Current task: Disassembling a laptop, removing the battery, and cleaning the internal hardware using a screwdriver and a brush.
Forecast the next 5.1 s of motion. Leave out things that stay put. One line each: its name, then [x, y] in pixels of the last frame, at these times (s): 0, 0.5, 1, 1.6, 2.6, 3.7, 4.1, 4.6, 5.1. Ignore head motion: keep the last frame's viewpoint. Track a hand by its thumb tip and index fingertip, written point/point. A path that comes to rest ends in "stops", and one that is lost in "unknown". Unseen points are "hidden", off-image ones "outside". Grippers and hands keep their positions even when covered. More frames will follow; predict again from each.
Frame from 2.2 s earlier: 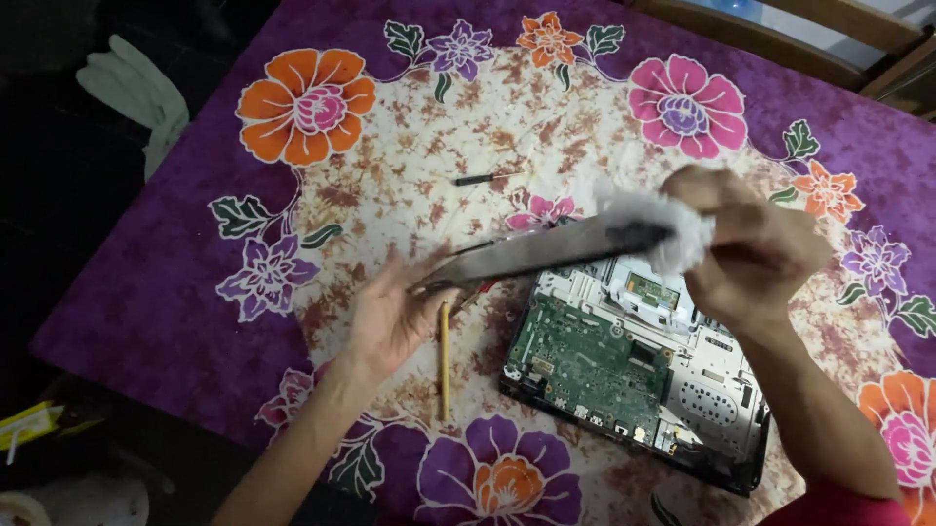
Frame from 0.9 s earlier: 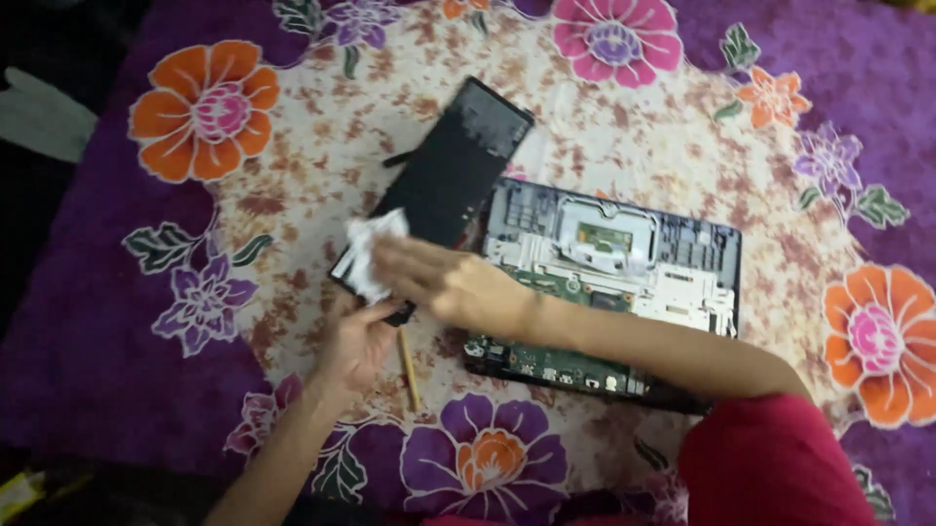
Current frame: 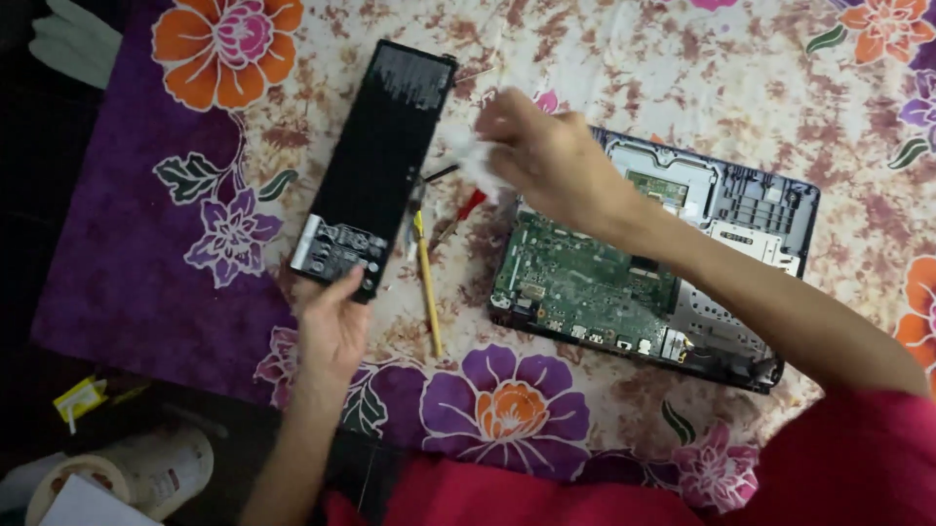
black laptop battery: [374, 168] [384, 178] [368, 187] [401, 186] stops
crumpled white tissue: [477, 164] [395, 179] stops
yellow-handled brush: [427, 281] [427, 281] [435, 299] [615, 219] [550, 196] [477, 207] stops
red screwdriver: [461, 215] [461, 215] [461, 215] [461, 215] [457, 265] [712, 190] [697, 193] [664, 190] [664, 187]
left hand: [363, 257]/[340, 225] [375, 289]/[356, 252] [364, 298]/[338, 246] [395, 297]/[362, 266] [480, 268]/[485, 267] [618, 229]/[633, 207] [624, 201]/[635, 193] [622, 198]/[617, 194] [627, 199]/[625, 197]
right hand: [486, 166]/[480, 142] [443, 296]/[436, 303] [428, 348]/[421, 350] [637, 219]/[653, 216] [547, 226]/[536, 236] [758, 208]/[752, 195] [726, 183]/[732, 174] [676, 174]/[677, 168] [678, 158]/[683, 160]

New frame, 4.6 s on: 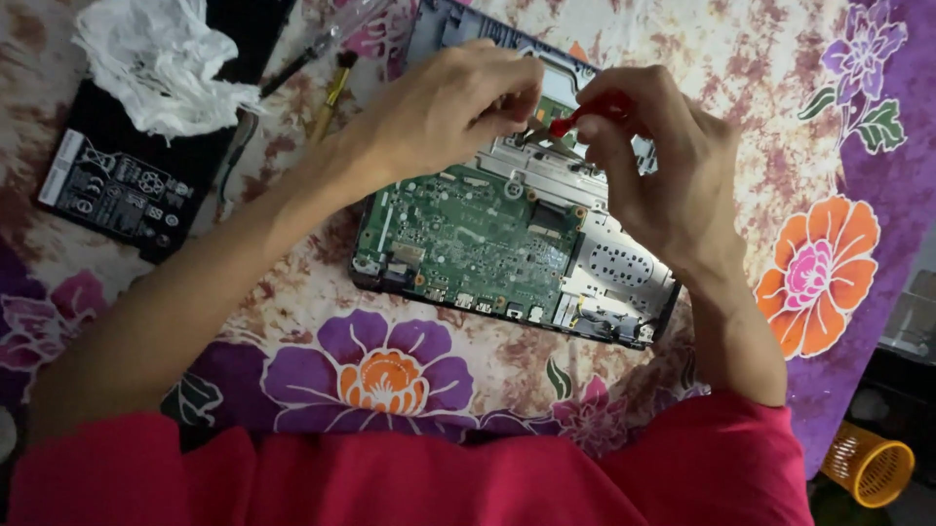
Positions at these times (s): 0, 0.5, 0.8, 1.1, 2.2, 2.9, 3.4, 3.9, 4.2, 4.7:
red screwdriver: [573, 120] [566, 117] [566, 115] [562, 134] hidden [749, 183] [786, 187] hidden hidden hidden
left hand: [523, 125]/[517, 119] [528, 128]/[526, 125] [531, 124]/[528, 124] [522, 129]/[531, 131] [575, 162]/[577, 136] [572, 133]/[563, 109] [559, 125]/[562, 102] [559, 133]/[565, 109] [557, 147]/[573, 92] [554, 148]/[563, 131]
right hand: [591, 106]/[593, 97] [596, 83]/[602, 86] [602, 78]/[602, 84] [569, 131]/[574, 115] [593, 145]/[569, 147] [614, 133]/[600, 120] [610, 132]/[601, 105] [615, 126]/[602, 109] [620, 135]/[596, 110] [616, 157]/[591, 121]

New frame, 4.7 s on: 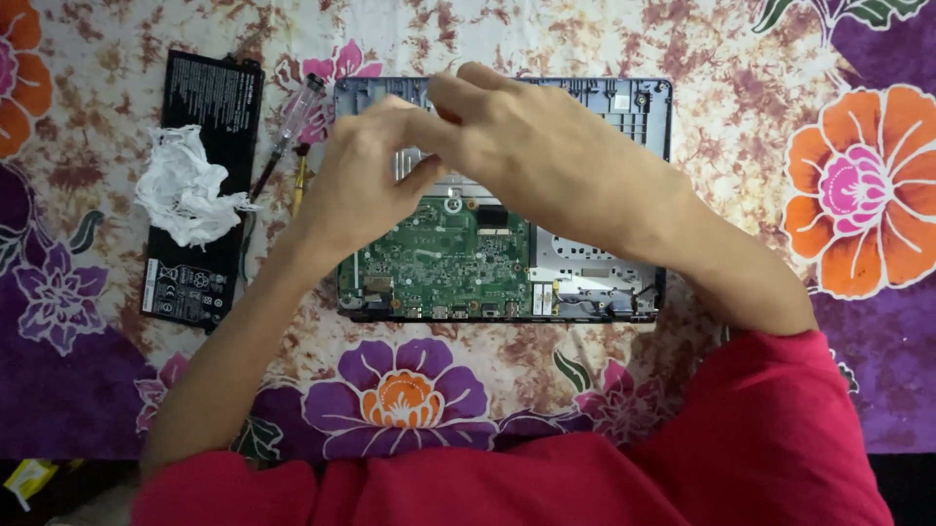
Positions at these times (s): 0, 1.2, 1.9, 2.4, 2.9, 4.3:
yellow-handled brush: [297, 197] hidden hidden hidden hidden [298, 230]
red screwdriver: hidden [463, 97] [470, 78] [471, 84] [467, 92] [317, 243]
left hand: [450, 158]/[449, 142] [425, 133]/[432, 97] [405, 151]/[400, 135] [405, 139]/[398, 128] [427, 135]/[412, 116] [326, 283]/[315, 274]
right hand: [469, 148]/[416, 130] [455, 73]/[463, 81] [465, 57]/[468, 48] [459, 67]/[462, 64] [455, 76]/[455, 76] [500, 166]/[497, 156]

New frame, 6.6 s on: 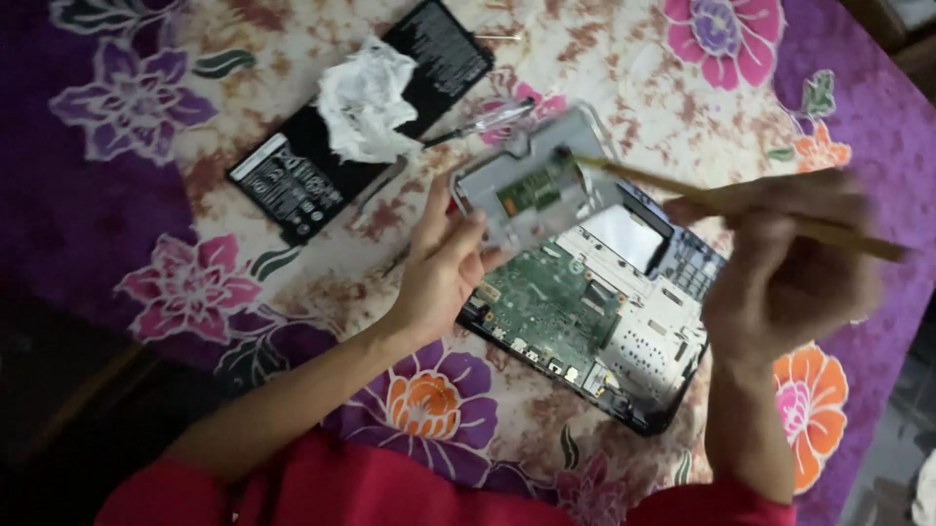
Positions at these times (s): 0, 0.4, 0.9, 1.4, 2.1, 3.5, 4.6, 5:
yellow-handled brush: [724, 202] [584, 196] [584, 200] [591, 190] [633, 183] [646, 202] [587, 248] [658, 216]
touchpad module with metal bracket: [537, 183] [488, 133] [480, 131] [476, 131] [492, 143] [502, 158] [494, 145] [492, 146]
left hand: [481, 224]/[466, 170] [449, 203]/[408, 146] [446, 194]/[421, 130] [447, 194]/[421, 131] [453, 206]/[430, 140] [465, 214]/[452, 152] [451, 209]/[433, 147] [453, 208]/[430, 141]
right hand: [765, 202]/[745, 202] [591, 196]/[578, 199] [595, 195]/[579, 199] [590, 189]/[577, 186] [631, 182]/[618, 176] [640, 209]/[633, 205] [593, 268]/[594, 253] [665, 235]/[644, 238]

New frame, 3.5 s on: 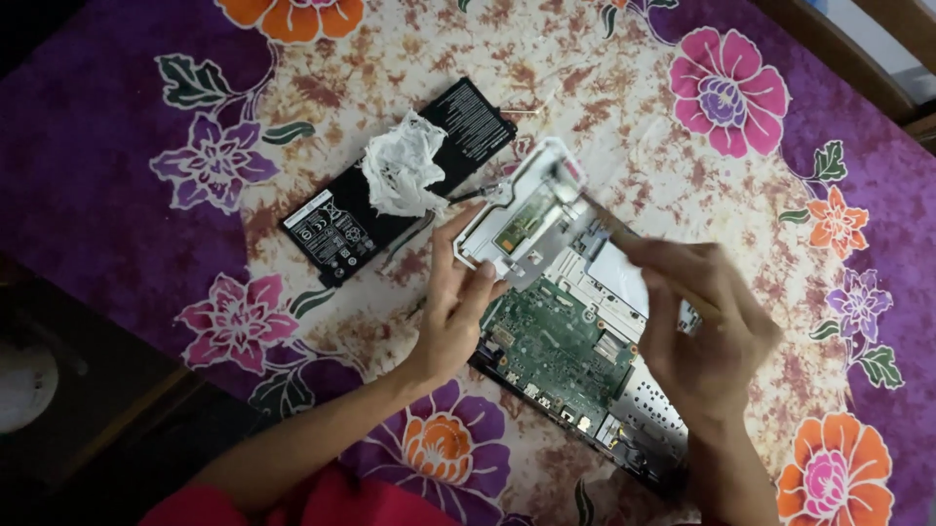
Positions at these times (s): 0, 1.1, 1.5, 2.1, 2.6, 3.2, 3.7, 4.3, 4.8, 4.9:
yellow-handled brush: [651, 260] [596, 300] [662, 274] [667, 292] [682, 270] [688, 266] [672, 291] [650, 293] [641, 300] [627, 308]
touchpad module with metal bracket: [522, 216] [516, 204] [514, 206] [519, 211] [531, 219] [543, 229] [544, 230] [541, 226] stops
left hand: [487, 265]/[478, 210] [475, 260]/[461, 205] [477, 259]/[460, 200] [474, 259]/[459, 202] [487, 263]/[481, 208] [498, 271]/[495, 216] stops
right hand: [646, 266]/[639, 263] [601, 318]/[602, 304] [669, 291]/[650, 293] [672, 299]/[649, 302] [685, 269]/[677, 270] [697, 271]/[686, 270] [685, 293]/[671, 293] [644, 310]/[639, 297] [643, 310]/[638, 302] [631, 330]/[629, 312]

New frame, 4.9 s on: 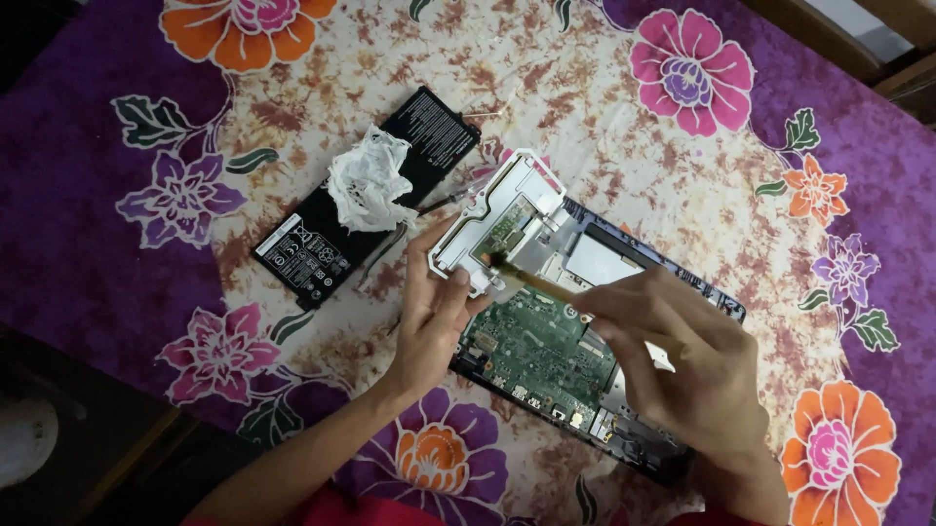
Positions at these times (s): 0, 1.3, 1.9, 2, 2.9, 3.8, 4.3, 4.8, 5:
yellow-handled brush: [585, 304] [596, 289] [558, 309] [640, 231] [557, 310] [664, 296] [624, 306] [623, 310] [578, 336]
touchpad module with metal bracket: [500, 225] [502, 229] [502, 229] [502, 228] [473, 228] [473, 233] [470, 245] [452, 236] [457, 237]
left hand: [463, 275]/[455, 223] [466, 280]/[455, 228] [465, 277]/[456, 225] [466, 278]/[455, 225] [469, 269]/[473, 273] [455, 261]/[487, 263] [439, 253]/[485, 268] [450, 262]/[463, 272] [454, 272]/[463, 287]
right hand: [590, 326]/[588, 307] [595, 300]/[588, 296] [612, 304]/[590, 328] [663, 268]/[636, 289] [594, 334]/[581, 327] [678, 313]/[660, 320] [664, 326]/[648, 324] [633, 338]/[611, 320] [620, 378]/[599, 346]

